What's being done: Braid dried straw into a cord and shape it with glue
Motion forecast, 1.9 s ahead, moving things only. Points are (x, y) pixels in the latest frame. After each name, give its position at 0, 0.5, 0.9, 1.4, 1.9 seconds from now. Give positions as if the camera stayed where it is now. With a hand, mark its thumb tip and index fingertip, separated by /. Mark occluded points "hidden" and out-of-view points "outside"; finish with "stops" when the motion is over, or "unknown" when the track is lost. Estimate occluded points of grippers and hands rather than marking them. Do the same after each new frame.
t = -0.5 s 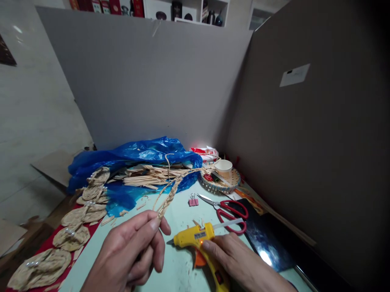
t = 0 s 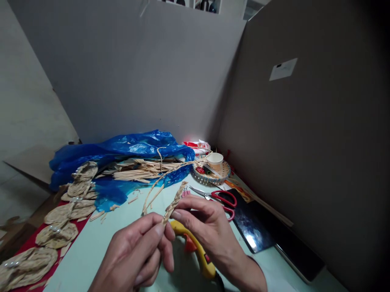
braided straw cord: (166, 217) (169, 222) (170, 239) (170, 248) (169, 254)
right hand: (171, 212)/(169, 221) (173, 221)/(176, 230) (181, 226)/(179, 233) (182, 240)/(176, 244) (185, 253)/(184, 256)

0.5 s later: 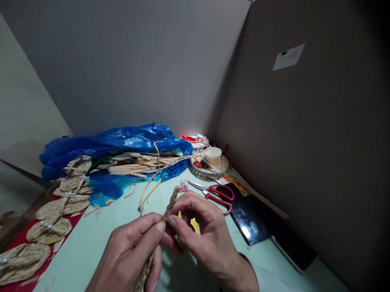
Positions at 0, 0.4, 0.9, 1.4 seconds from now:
braided straw cord: (165, 217) (165, 235) (165, 245) (164, 251)
right hand: (169, 217)/(172, 226) (177, 222)/(175, 230) (178, 236)/(172, 240) (182, 251)/(181, 252)

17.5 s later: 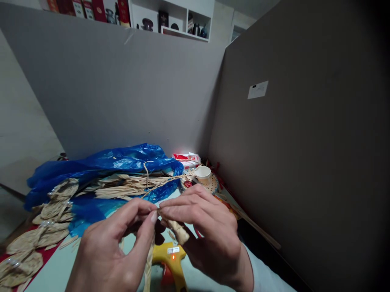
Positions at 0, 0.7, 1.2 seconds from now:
braided straw cord: (153, 231) (151, 246) (155, 248)
left hand: (156, 214)/(157, 223) (158, 207)/(157, 207) (160, 199)/(165, 197)
right hand: (172, 219)/(159, 219) (165, 231)/(153, 220) (166, 229)/(151, 215)

